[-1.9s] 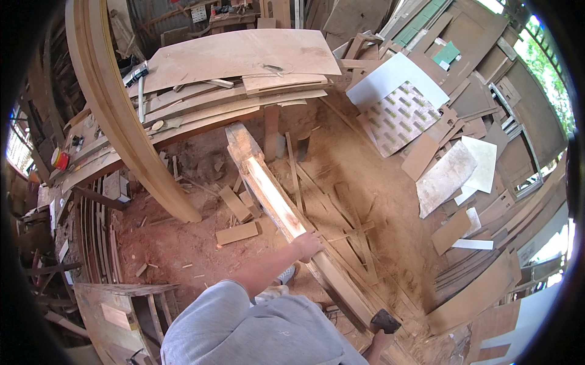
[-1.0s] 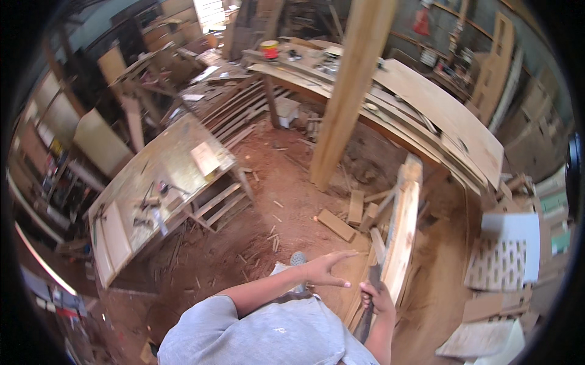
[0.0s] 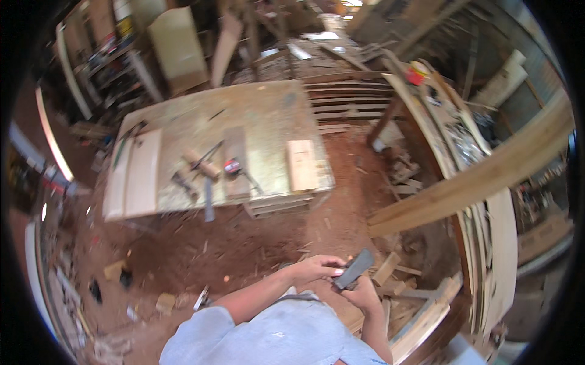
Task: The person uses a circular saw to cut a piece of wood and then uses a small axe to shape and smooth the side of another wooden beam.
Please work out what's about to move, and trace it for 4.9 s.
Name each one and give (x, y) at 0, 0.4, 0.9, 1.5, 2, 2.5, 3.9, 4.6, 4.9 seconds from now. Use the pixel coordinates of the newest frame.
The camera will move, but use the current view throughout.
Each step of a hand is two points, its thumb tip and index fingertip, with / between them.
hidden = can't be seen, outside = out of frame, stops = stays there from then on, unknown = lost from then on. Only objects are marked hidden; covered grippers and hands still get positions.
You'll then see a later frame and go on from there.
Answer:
small axe with dark handle: (352, 275) (321, 250) (293, 244) (196, 255) (117, 263) (83, 239) (74, 144) (108, 107) (108, 106)
left hand: (341, 270)/(348, 269) (304, 244)/(311, 242) (293, 246)/(285, 239) (197, 259)/(191, 254) (112, 261)/(114, 261) (77, 236)/(81, 235) (69, 143)/(71, 141) (115, 110)/(115, 113) (127, 101)/(125, 102)
right hand: (334, 290)/(339, 278) (319, 278)/(324, 272) (315, 268)/(313, 257) (220, 273)/(218, 262) (132, 269)/(130, 262) (92, 238)/(90, 236) (72, 155)/(78, 151) (101, 111)/(103, 113) (101, 107)/(102, 109)

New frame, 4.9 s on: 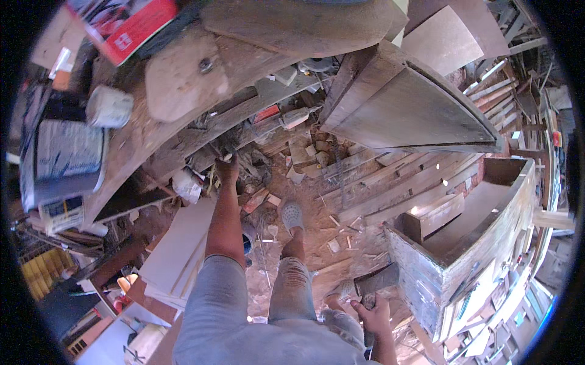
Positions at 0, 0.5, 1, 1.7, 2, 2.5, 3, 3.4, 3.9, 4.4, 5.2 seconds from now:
small axe with dark handle: (373, 287) (369, 292) (408, 341) outside outside outside (463, 361) (489, 338) (504, 320) (498, 325) (490, 333)
long chisel with wooden handle: hidden hidden (386, 313) (443, 363) outside outside (474, 354) (496, 331) (514, 306) (520, 306) (511, 318)
left hand: (234, 152)/(221, 153) (208, 189)/(201, 190) (378, 298)/(393, 295) (459, 335)/(455, 339) (455, 345)/(451, 349) (468, 363)/(465, 362) (489, 343)/(487, 342) (507, 320)/(506, 319) (526, 299)/(525, 299) (525, 304)/(525, 303) (511, 319)/(512, 318)
right hand: (352, 304)/(363, 303) (348, 309)/(357, 309) (390, 350)/(393, 346) outside outside outside (458, 364)/(457, 363) (484, 343)/(483, 343) (500, 324)/(499, 323) (499, 322)/(497, 322) (493, 328)/(491, 330)

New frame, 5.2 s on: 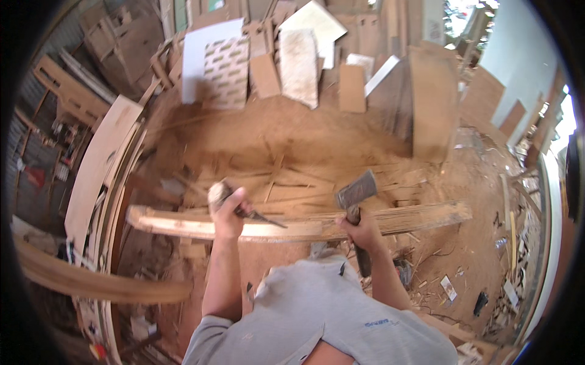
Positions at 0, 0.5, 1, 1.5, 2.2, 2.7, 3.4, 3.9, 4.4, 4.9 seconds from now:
small axe with dark handle: (356, 198) (331, 174) (339, 165) (348, 109) (343, 116) (356, 123) (356, 169) (324, 205) (322, 206) (322, 201)
long chisel with wooden handle: (241, 208) (281, 184) (300, 194) (300, 200) (304, 209) (307, 203) (301, 213) (277, 208) (280, 193) (299, 195)
left hand: (240, 191)/(234, 194) (298, 180)/(291, 183) (320, 194)/(312, 200) (321, 199)/(312, 205) (318, 208)/(312, 209) (321, 203)/(316, 206) (314, 205)/(310, 213) (295, 202)/(293, 209) (297, 189)/(294, 197) (314, 191)/(312, 198)
right hand: (339, 220)/(347, 223) (323, 196)/(330, 193) (330, 187)/(338, 186) (331, 143)/(337, 129) (333, 157)/(338, 141) (342, 163)/(351, 151) (338, 199)/(347, 185) (317, 230)/(326, 217) stops

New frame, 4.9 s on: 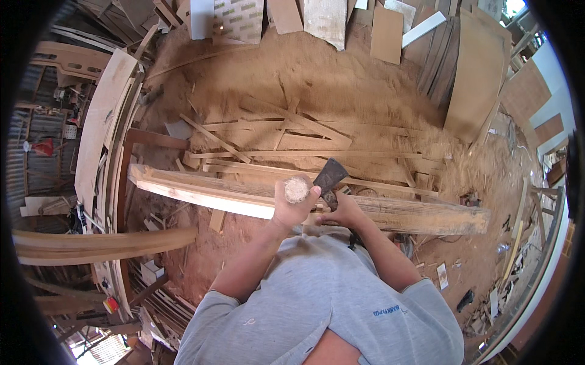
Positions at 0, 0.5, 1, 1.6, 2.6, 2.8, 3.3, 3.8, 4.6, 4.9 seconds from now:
small axe with dark handle: (330, 182) (327, 198) (319, 215) (323, 197) (334, 191) stops
long chisel with wooden handle: (297, 191) hidden hidden hidden (286, 188) (288, 187) (284, 175) (293, 192) (291, 193) (287, 185)
left hand: (317, 188)/(313, 198) (324, 195)/(321, 194) (329, 205)/(327, 201) (319, 206)/(317, 201) (306, 204)/(306, 190) (312, 207)/(312, 196) (305, 187)/(305, 180) (309, 205)/(312, 200) (309, 205)/(314, 198) (304, 193)/(308, 186)
right hand: (320, 218)/(332, 197) (348, 209)/(351, 190) (344, 225)/(348, 215) (333, 229)/(340, 207) (318, 220)/(335, 206) stops

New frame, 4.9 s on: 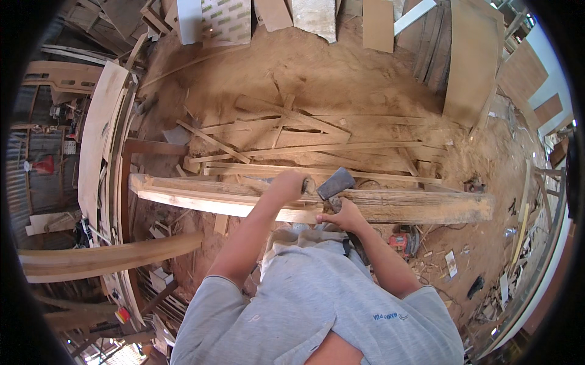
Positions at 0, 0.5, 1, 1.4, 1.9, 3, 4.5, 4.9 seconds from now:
small axe with dark handle: (335, 189) (338, 184) (242, 193) (210, 190) (255, 200) (152, 146) (92, 159) (93, 159)
long chisel with wooden handle: (285, 184) (160, 230) (125, 271) (108, 244) (105, 188) (137, 185) stops
short pale wooden beam: (229, 203) (229, 203) (229, 203) (175, 196) (209, 198) (179, 201) stops
left hand: (303, 191)/(306, 183) (160, 214)/(162, 217) (116, 263)/(121, 266) (99, 235)/(103, 241) (107, 177)/(109, 183) (143, 179)/(142, 184) stops
right hand: (319, 220)/(339, 204) (319, 215)/(341, 201) (238, 219)/(253, 208) (215, 213)/(218, 194) (258, 218)/(259, 207) (147, 173)/(156, 164) (94, 181)/(94, 169) (95, 180)/(93, 170)

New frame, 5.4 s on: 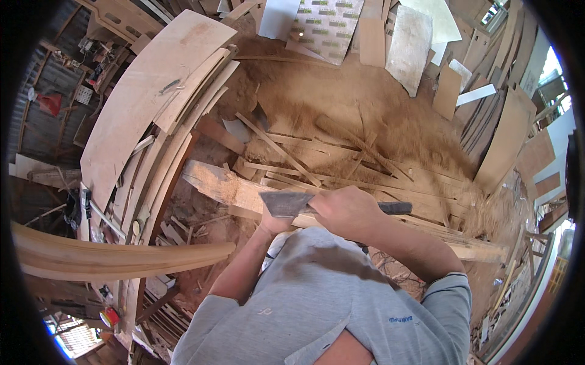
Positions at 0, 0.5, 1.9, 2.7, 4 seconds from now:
small axe with dark handle: (294, 203) (301, 193) (336, 164) (334, 150) (320, 149)
long chisel with wooden handle: (288, 206) (292, 214) (280, 186) stops
left hand: (298, 207)/(299, 199) (308, 202)/(305, 196) (301, 192)/(297, 186) (298, 188)/(296, 185) (301, 188)/(297, 171)
right hand: (318, 214)/(323, 205) (329, 205)/(329, 194) (331, 184)/(334, 174) (325, 185)/(338, 177) (317, 181)/(325, 167)

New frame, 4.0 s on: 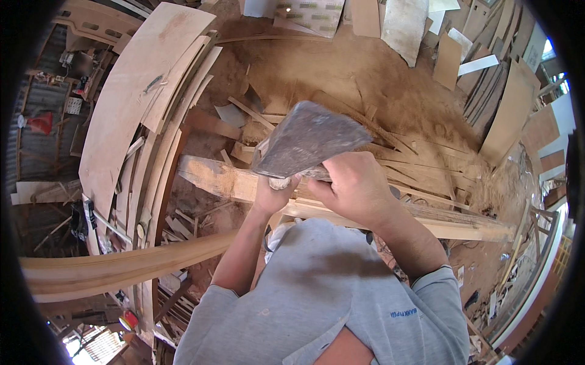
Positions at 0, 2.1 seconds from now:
small axe with dark handle: (312, 146) (342, 138)
left hand: (297, 182)/(292, 163) (289, 182)/(283, 190)
right hand: (311, 183)/(319, 166) (332, 182)/(343, 168)

